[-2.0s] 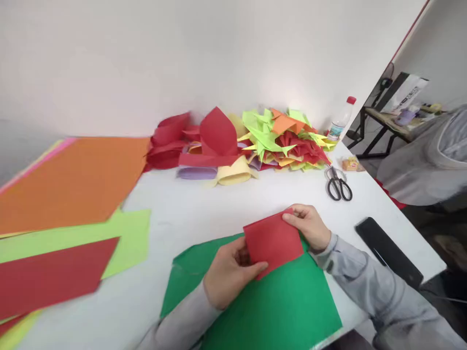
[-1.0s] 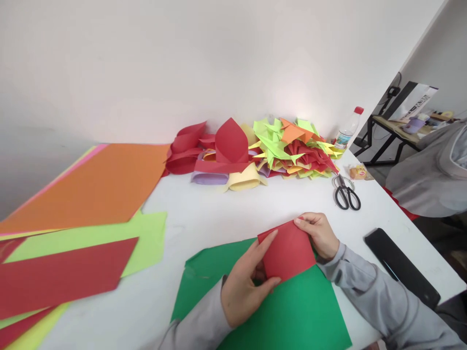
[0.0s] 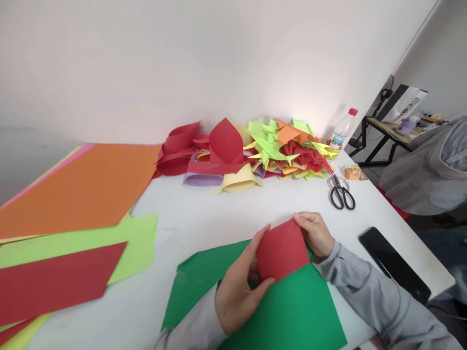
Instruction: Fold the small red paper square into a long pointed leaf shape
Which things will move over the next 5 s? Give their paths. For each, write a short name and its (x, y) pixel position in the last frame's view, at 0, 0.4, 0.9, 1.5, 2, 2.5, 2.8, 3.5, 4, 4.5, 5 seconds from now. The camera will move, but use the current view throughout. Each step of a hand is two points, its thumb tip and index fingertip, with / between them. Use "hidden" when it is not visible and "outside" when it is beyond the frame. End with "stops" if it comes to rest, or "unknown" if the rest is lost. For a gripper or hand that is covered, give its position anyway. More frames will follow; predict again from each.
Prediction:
small red folded paper square: (282, 251) (276, 246) (272, 245) (270, 244) (269, 243) (273, 245) (273, 245) (276, 244) (281, 249) (282, 251) (288, 259)
right hand: (293, 216)/(291, 228) (285, 222)/(287, 234) (283, 231)/(294, 243) (282, 242)/(290, 246) (281, 241)/(292, 245) (286, 224)/(294, 235) (285, 225)/(291, 235) (287, 222)/(294, 233) (290, 217)/(294, 229) (291, 217)/(291, 225) (290, 222)/(292, 229)

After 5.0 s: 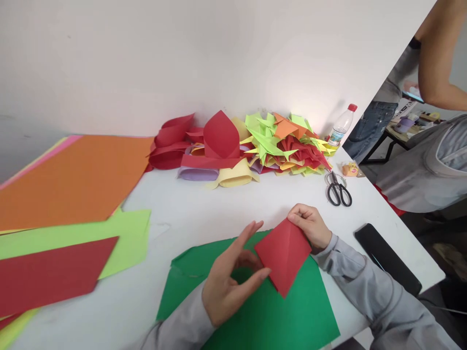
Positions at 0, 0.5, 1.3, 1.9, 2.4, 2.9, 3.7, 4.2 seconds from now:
small red folded paper square: (283, 255) (274, 299) (276, 282) (279, 254) (274, 249) (269, 287) (262, 290) (274, 262)
left hand: (263, 265)/(256, 223) (265, 260)/(266, 276) (257, 257)/(253, 272) (237, 238)/(235, 258) (247, 245)/(243, 259) (265, 252)/(256, 267) (262, 245)/(252, 263) (253, 246)/(240, 267)
right hand: (286, 218)/(288, 225) (266, 255)/(274, 262) (269, 234)/(281, 247) (278, 209)/(286, 223) (278, 211)/(282, 225) (261, 241)/(272, 252) (259, 240)/(266, 250) (278, 217)/(283, 227)

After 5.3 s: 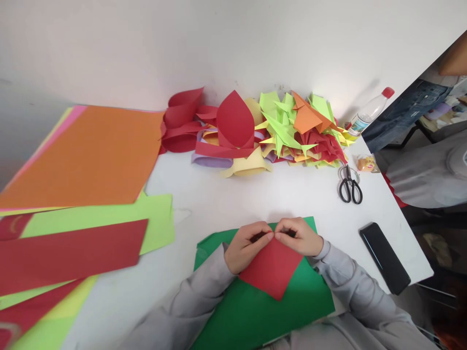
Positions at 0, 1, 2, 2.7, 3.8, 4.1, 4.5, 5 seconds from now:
small red folded paper square: (273, 266) (274, 263) (266, 244) (269, 233) (269, 243) (271, 248) (274, 255) (275, 227)
left hand: (273, 233)/(269, 245) (278, 227)/(271, 241) (259, 213)/(257, 224) (260, 210)/(258, 214) (273, 227)/(272, 225) (276, 237)/(277, 227) (279, 247)/(277, 223) (277, 223)/(266, 207)
right hand: (274, 237)/(278, 241) (278, 232)/(284, 237) (290, 222)/(295, 227) (287, 222)/(295, 232) (283, 222)/(287, 230) (279, 231)/(289, 237) (276, 226)/(282, 237) (292, 206)/(289, 216)

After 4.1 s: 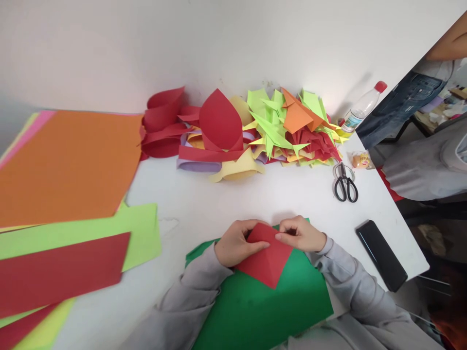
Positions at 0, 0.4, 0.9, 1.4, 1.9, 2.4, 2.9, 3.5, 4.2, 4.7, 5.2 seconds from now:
small red folded paper square: (266, 254) (268, 262) (269, 232) (271, 226) (283, 218) (284, 217) (283, 218) (283, 219) (275, 234) stops
left hand: (270, 243)/(271, 231) (274, 253)/(271, 227) (270, 228)/(259, 211) (272, 227)/(264, 213) (273, 231)/(261, 230) (275, 233)/(266, 230) (275, 235)/(268, 227) (276, 246)/(272, 226) (267, 223)/(253, 241) (264, 228)/(267, 234) (260, 222)/(255, 241)
right hand: (273, 236)/(284, 241) (269, 231)/(276, 241) (285, 209)/(283, 220) (293, 203)/(288, 213) (301, 196)/(299, 207) (300, 195)/(298, 206) (300, 195)/(297, 204) (299, 195)/(297, 203) (289, 208)/(287, 210) (286, 214)/(286, 215) (286, 214)/(284, 215)

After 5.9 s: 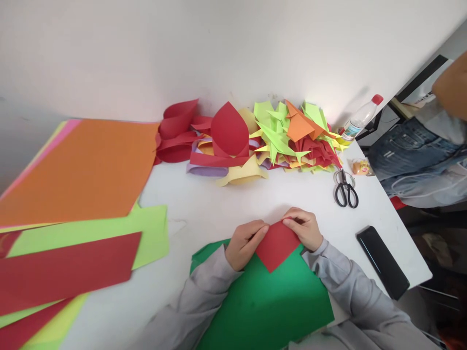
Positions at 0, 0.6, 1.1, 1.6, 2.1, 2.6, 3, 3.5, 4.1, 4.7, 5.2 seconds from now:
small red folded paper square: (277, 245) (277, 252) (278, 263) (278, 264) (283, 254) (282, 246) (262, 262) (281, 260) (269, 257) (265, 246) (265, 247)
left hand: (268, 227)/(266, 243) (271, 233)/(273, 242) (275, 240)/(268, 253) (274, 238)/(270, 249) (273, 238)/(259, 248) (268, 235)/(250, 248) (249, 219)/(279, 227) (274, 242)/(276, 221) (270, 229)/(270, 236) (267, 229)/(264, 231) (266, 228)/(258, 237)
right hand: (283, 221)/(282, 223) (280, 226)/(277, 230) (276, 230)/(276, 237) (274, 230)/(278, 235) (285, 215)/(288, 222) (289, 213)/(290, 217) (288, 227)/(283, 231) (287, 227)/(280, 221) (279, 245)/(279, 237) (284, 238)/(285, 234) (284, 232)/(286, 232)

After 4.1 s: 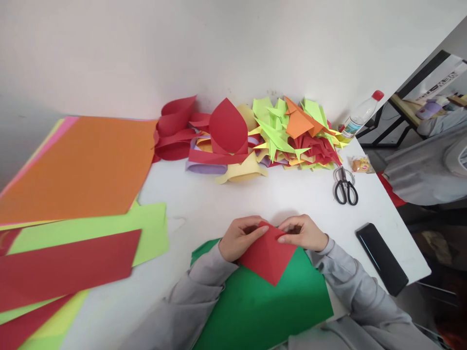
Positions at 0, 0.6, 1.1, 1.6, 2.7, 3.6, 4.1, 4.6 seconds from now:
small red folded paper square: (269, 254) (264, 243) (265, 244) (263, 250) (272, 240) (277, 217) stops
left hand: (269, 226)/(269, 233) (267, 226)/(264, 228) (266, 225)/(258, 234) (269, 227)/(267, 232) (268, 221)/(268, 224) (274, 249)/(273, 232) (272, 241)/(272, 233) (270, 239)/(272, 234)
right hand: (279, 242)/(278, 234) (283, 235)/(285, 231) (284, 230)/(285, 229) (282, 230)/(285, 234) (287, 219)/(289, 224) (293, 214)/(290, 212) (299, 226)/(292, 217) (297, 230)/(288, 228)

